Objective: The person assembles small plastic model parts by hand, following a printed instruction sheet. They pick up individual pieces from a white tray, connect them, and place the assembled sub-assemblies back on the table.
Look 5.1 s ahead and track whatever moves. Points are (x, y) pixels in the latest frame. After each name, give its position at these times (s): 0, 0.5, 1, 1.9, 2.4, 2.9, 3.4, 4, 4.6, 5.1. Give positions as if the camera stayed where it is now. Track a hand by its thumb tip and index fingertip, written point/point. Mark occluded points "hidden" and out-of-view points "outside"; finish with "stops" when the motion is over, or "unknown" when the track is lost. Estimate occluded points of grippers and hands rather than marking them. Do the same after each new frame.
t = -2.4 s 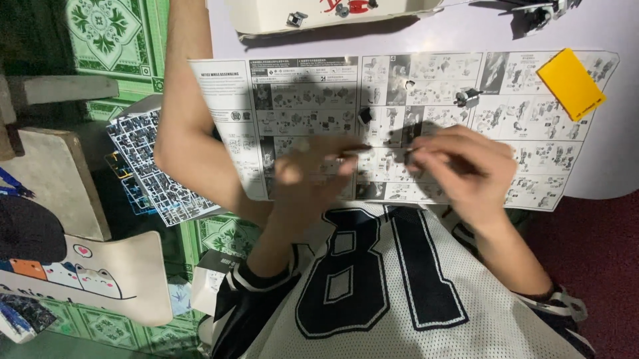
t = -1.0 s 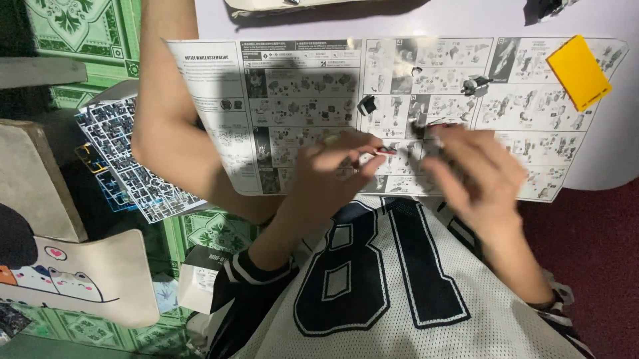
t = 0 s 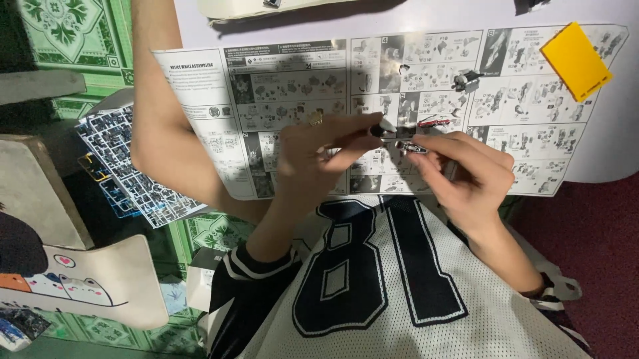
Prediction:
black and white armor piece: (381, 130) (392, 138) (393, 138) (391, 111) (389, 103) (386, 102) (360, 114) (361, 156) (355, 158) (351, 157)
red, black and white strip part: (411, 148) (413, 147) (411, 149) (411, 124) (405, 115) (400, 114) (371, 127) (365, 169) (360, 169) (358, 167)
left hand: (381, 133)/(374, 114) (398, 142)/(395, 120) (403, 148)/(403, 126) (382, 130)/(382, 107) (380, 123)/(381, 95) (370, 114)/(376, 97) (341, 123)/(354, 103) (349, 169)/(355, 146) (346, 170)/(349, 153) (341, 171)/(343, 151)
right hand: (412, 149)/(412, 140) (412, 148)/(416, 140) (406, 149)/(410, 141) (408, 133)/(417, 117) (407, 120)/(408, 108) (408, 120)/(404, 111) (377, 137)/(373, 124) (366, 182)/(364, 169) (363, 176)/(354, 172) (359, 175)/(351, 169)

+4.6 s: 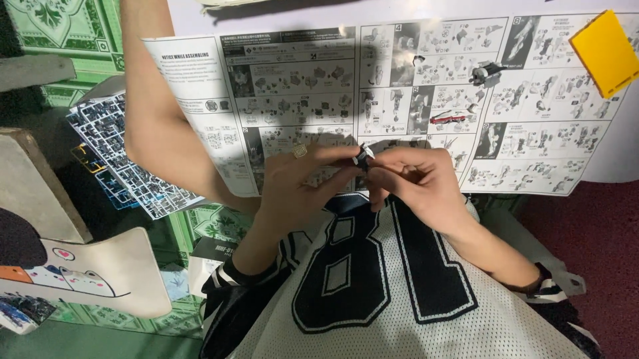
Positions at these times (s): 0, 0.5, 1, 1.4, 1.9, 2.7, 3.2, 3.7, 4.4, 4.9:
black and white armor piece: (363, 156) (358, 155) (357, 156) (353, 163) (353, 160) (347, 154) (352, 155) (355, 150) (346, 151) (364, 154)
red, black and white strip part: (367, 167) (366, 165) (367, 163) (368, 164) (366, 164) (364, 164) (366, 164) (367, 159) (378, 166) (384, 160)
left hand: (354, 168)/(357, 152) (348, 170)/(352, 149) (346, 170)/(349, 153) (344, 167)/(351, 154) (351, 168)/(353, 151) (346, 162)/(343, 143) (342, 164)/(345, 147) (351, 161)/(349, 144) (344, 156)/(346, 139) (355, 167)/(351, 149)
right hand: (371, 175)/(361, 170) (367, 173)/(359, 167) (372, 170)/(359, 166) (375, 172)/(362, 161) (366, 170)/(354, 162) (373, 168)/(362, 161) (371, 170)/(362, 158) (370, 163)/(362, 153) (376, 174)/(373, 156) (382, 166)/(382, 147)

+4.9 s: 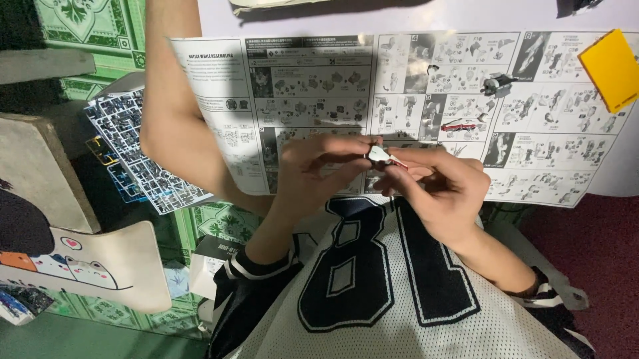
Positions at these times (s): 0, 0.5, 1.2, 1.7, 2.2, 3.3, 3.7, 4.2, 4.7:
black and white armor piece: (377, 155) (383, 151) (394, 103) (402, 93) (414, 93) stops
red, black and white strip part: (396, 162) (397, 159) (391, 120) (401, 111) hidden (422, 109) stops
red, black and white strip part: (459, 127) (459, 127) (459, 127) (459, 127) hidden (450, 153) (451, 150) hidden hidden
gray and black model limb piece: (497, 84) (497, 84) (497, 84) (500, 87) (450, 125) (435, 154) (433, 151) (424, 145) (440, 134)
left hand: (367, 167)/(365, 150) (373, 162)/(375, 149) (369, 115)/(372, 100) (367, 106)/(368, 94) (431, 142)/(441, 117) (423, 160)/(432, 135) (421, 160)/(427, 138) (414, 166)/(423, 148) (429, 173)/(437, 142)
right hand: (394, 168)/(394, 149) (390, 164)/(391, 147) (517, 107)/(517, 99) (505, 96)/(514, 79) (455, 136)/(459, 114) (456, 161)/(453, 149) (453, 161)/(455, 151) (438, 156)/(438, 145) (446, 139)/(441, 133)

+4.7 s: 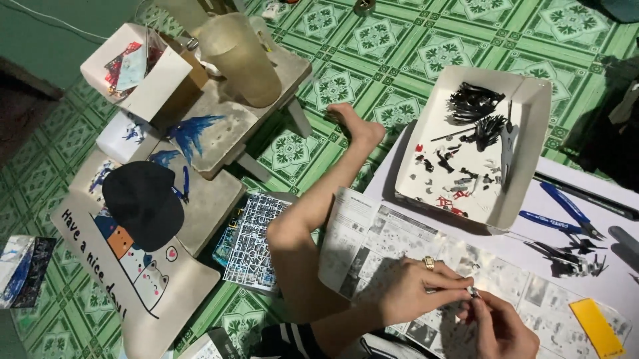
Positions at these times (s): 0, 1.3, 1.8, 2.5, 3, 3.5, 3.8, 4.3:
red, black and white strip part: hidden hidden hidden (458, 272) (437, 250) (451, 255) (443, 256) (441, 254)
gray and black model limb piece: (472, 292) (473, 289) (474, 292) (481, 304) (520, 305) (510, 299) (509, 305) (500, 299)
left hand: (463, 298)/(470, 283) (462, 297)/(469, 283) (465, 300)/(470, 288) (448, 279)/(455, 261) (427, 254)/(433, 240) (457, 259)/(461, 252) (456, 262)/(458, 254) (438, 260)/(441, 247)
right hand: (476, 300)/(473, 296) (474, 295)/(469, 291) (475, 298)/(470, 295) (487, 306)/(493, 292) (522, 316)/(528, 303) (511, 302)/(512, 300) (514, 307)/(515, 308) (507, 306)/(507, 301)

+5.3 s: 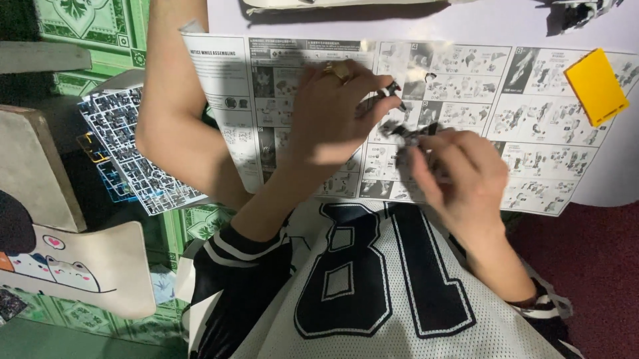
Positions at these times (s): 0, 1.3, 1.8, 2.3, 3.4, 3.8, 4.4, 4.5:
gray and black model limb piece: (403, 133) (357, 157) (354, 166) (358, 176) (373, 187) (378, 189) (405, 201) (406, 204)
small white armor tip: hidden (390, 158) (395, 168) (390, 174) (397, 180) (404, 184) (429, 188) (428, 190)
left hand: (395, 99)/(386, 81) (365, 168)/(361, 149) (362, 180)/(361, 154) (374, 178)/(372, 167) (387, 184)/(397, 173) (398, 197)/(398, 176) (415, 205)/(421, 188) (418, 207)/(422, 190)
right hand: (412, 148)/(421, 144) (397, 169)/(400, 162) (396, 177)/(403, 166) (396, 173)/(395, 173) (404, 181)/(400, 181) (411, 192)/(416, 180) (435, 198)/(443, 189) (439, 199)/(444, 191)

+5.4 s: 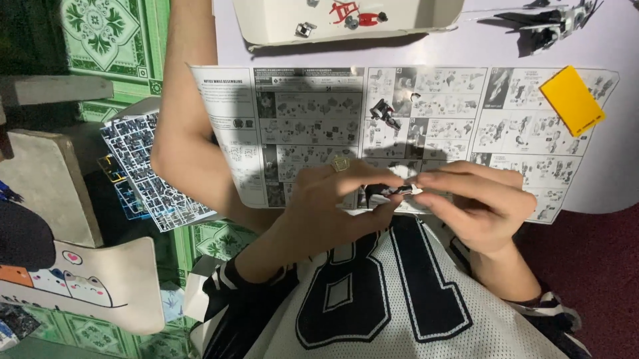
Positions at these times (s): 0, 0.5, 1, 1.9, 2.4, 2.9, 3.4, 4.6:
red, black and white strip part: (374, 115) (374, 115) (374, 115) (374, 115) (374, 115) (374, 115) (374, 115) (390, 170)
gray and black model limb piece: (382, 191) (359, 157) (330, 142) (345, 173) (348, 182) (342, 158) hidden hidden
tiny white and black clip piece: (414, 97) (414, 97) (414, 97) (414, 97) (414, 97) (414, 97) (409, 93) (410, 166)
small white armor tip: (414, 188) (389, 163) (422, 165) (366, 173) hidden hidden hidden hidden
left hand: (400, 202)/(401, 181) (368, 165)/(373, 145) (328, 149)/(332, 132) (343, 177)/(346, 159) (354, 194)/(356, 169) (357, 167)/(357, 138) (370, 135)/(367, 114) (393, 177)/(397, 168)
right hand: (416, 197)/(423, 183) (398, 169)/(400, 161) (426, 160)/(428, 152) (378, 193)/(375, 175) (364, 193)/(364, 181) (399, 170)/(393, 157) (414, 97)/(417, 90) (418, 174)/(421, 166)

